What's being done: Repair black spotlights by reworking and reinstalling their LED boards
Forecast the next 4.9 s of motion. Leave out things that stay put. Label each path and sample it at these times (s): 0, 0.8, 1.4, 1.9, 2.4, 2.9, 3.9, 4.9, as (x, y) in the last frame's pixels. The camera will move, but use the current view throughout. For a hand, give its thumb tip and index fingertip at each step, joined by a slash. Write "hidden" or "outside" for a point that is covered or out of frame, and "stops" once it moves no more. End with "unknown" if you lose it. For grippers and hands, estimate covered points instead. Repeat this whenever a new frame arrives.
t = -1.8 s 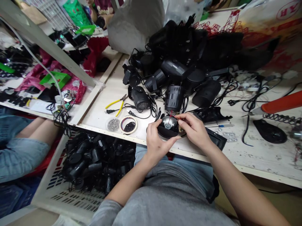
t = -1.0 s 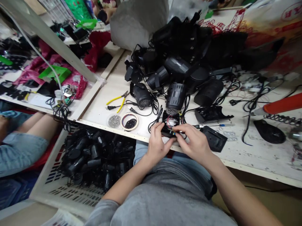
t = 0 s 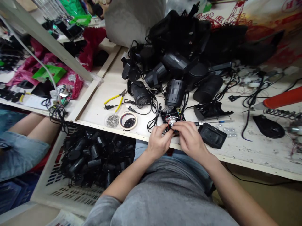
black spotlight body with LED board and cord: (170, 120) (170, 121) (158, 125) (160, 123) (159, 126) (158, 125) (159, 124) (160, 122)
left hand: (172, 134)/(175, 129) (169, 131)/(167, 127) (159, 138)/(157, 134) (165, 138)/(165, 132) (165, 141)/(166, 135) (166, 141)/(166, 135) (165, 140)/(165, 135) (155, 136)/(159, 130)
right hand: (181, 133)/(171, 128) (178, 133)/(180, 137) (178, 132)/(174, 131) (175, 129)/(172, 131) (177, 135)/(175, 134) (171, 132)/(170, 134) (173, 138)/(164, 132) (164, 130)/(157, 127)

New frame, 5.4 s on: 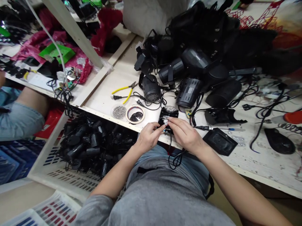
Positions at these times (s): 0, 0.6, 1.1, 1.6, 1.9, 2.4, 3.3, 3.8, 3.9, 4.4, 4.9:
black spotlight body with LED board and cord: (168, 120) (168, 120) (169, 119) (173, 118) (174, 120) (174, 121) (172, 121) (170, 121) stops
left hand: (162, 132)/(165, 126) (168, 131)/(168, 124) (169, 130)/(169, 124) (171, 128)/(171, 122) (172, 128)/(172, 123) (174, 127)/(174, 122) (169, 131)/(169, 127) (166, 116)/(162, 119) (168, 115)/(163, 118) (166, 114)/(163, 121) (161, 113)/(156, 114)
right hand: (174, 129)/(164, 122) (173, 122)/(166, 122) (173, 122)/(167, 122) (182, 117)/(176, 111) (186, 116)/(177, 112) (185, 118)/(177, 113) (183, 124)/(174, 119) (178, 122)/(172, 124) (177, 122)/(172, 124) (177, 122)/(172, 126) (199, 104)/(187, 96)

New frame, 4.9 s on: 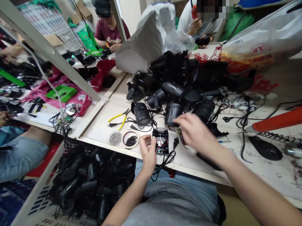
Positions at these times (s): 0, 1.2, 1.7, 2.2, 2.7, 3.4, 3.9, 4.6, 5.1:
black spotlight body with LED board and cord: (160, 141) (161, 141) (161, 141) (161, 141) (161, 141) (161, 141) (161, 141) (155, 144) (156, 145)
black half-shell spotlight cover: (215, 130) (215, 130) (215, 130) (208, 130) (212, 127) (173, 122) (170, 138) (164, 140) (160, 140)
right hand: (182, 125)/(171, 120) (158, 111)/(155, 107) (177, 134)/(172, 135) (219, 135)/(216, 132) (208, 114)/(204, 114) (171, 139)/(173, 106) (173, 153)/(168, 127) (168, 154)/(162, 131) (163, 153)/(155, 132)

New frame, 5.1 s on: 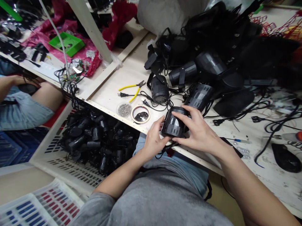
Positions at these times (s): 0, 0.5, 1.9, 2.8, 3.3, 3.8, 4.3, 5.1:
black spotlight body with LED board and cord: (170, 126) (172, 127) (177, 128) (171, 118) (175, 119) (179, 120) (182, 121) (188, 135)
black half-shell spotlight cover: (176, 122) (176, 123) (179, 122) (171, 115) (173, 115) (177, 116) (179, 117) (189, 136)
left hand: (169, 136)/(164, 116) (172, 136)/(164, 116) (183, 123)/(168, 106) (170, 111)/(170, 109) (171, 111)/(169, 108) (178, 114)/(172, 109) (178, 118)/(173, 110) (188, 153)/(182, 123)
right hand: (174, 136)/(173, 113) (172, 140)/(172, 114) (178, 137)/(172, 113) (180, 121)/(180, 117) (175, 128)/(173, 132) (185, 128)/(180, 130) (182, 133)/(185, 133) (200, 155)/(199, 126)

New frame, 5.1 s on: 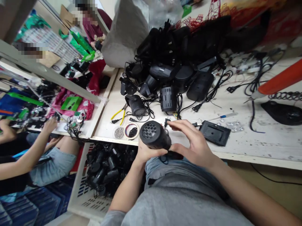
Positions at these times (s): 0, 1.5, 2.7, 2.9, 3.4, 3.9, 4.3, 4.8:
black spotlight body with LED board and cord: (155, 136) (133, 116) (91, 139) (86, 140) (68, 136) (83, 125) stops
black half-shell spotlight cover: (160, 136) (132, 112) (90, 135) (85, 136) (67, 133) (83, 123) stops
black spotlight with mounting bracket: (136, 105) (136, 105) (136, 105) (136, 105) (136, 105) (136, 105) (136, 105) (124, 100)
left hand: (168, 150)/(157, 127) (122, 118)/(141, 112) (82, 141)/(90, 136) (84, 140)/(86, 138) (71, 134)/(66, 136) (82, 122)/(75, 127) (126, 107)/(117, 108) (121, 101)/(116, 98)
right hand: (166, 149)/(165, 124) (149, 155)/(145, 141) (149, 159)/(148, 160) (159, 153)/(159, 155) (163, 151)/(162, 153) (162, 146)/(160, 150) stops

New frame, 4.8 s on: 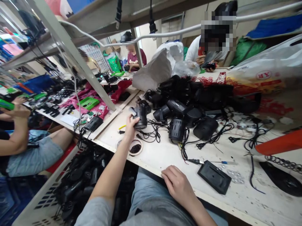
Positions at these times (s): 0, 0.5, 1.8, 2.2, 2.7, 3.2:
black spotlight with mounting bracket: (141, 116) (121, 113) (182, 168) (178, 160) (176, 172) (167, 202)
left hand: (140, 116)/(134, 112) (128, 118)/(115, 107) (164, 199)/(162, 167) (140, 177)/(163, 149) (167, 177)/(171, 161) outside/(169, 183)
right hand: (165, 172)/(162, 176) (165, 167)/(162, 166) (181, 148)/(184, 156) (184, 150)/(175, 144) (182, 156)/(169, 150) (181, 183)/(166, 171)

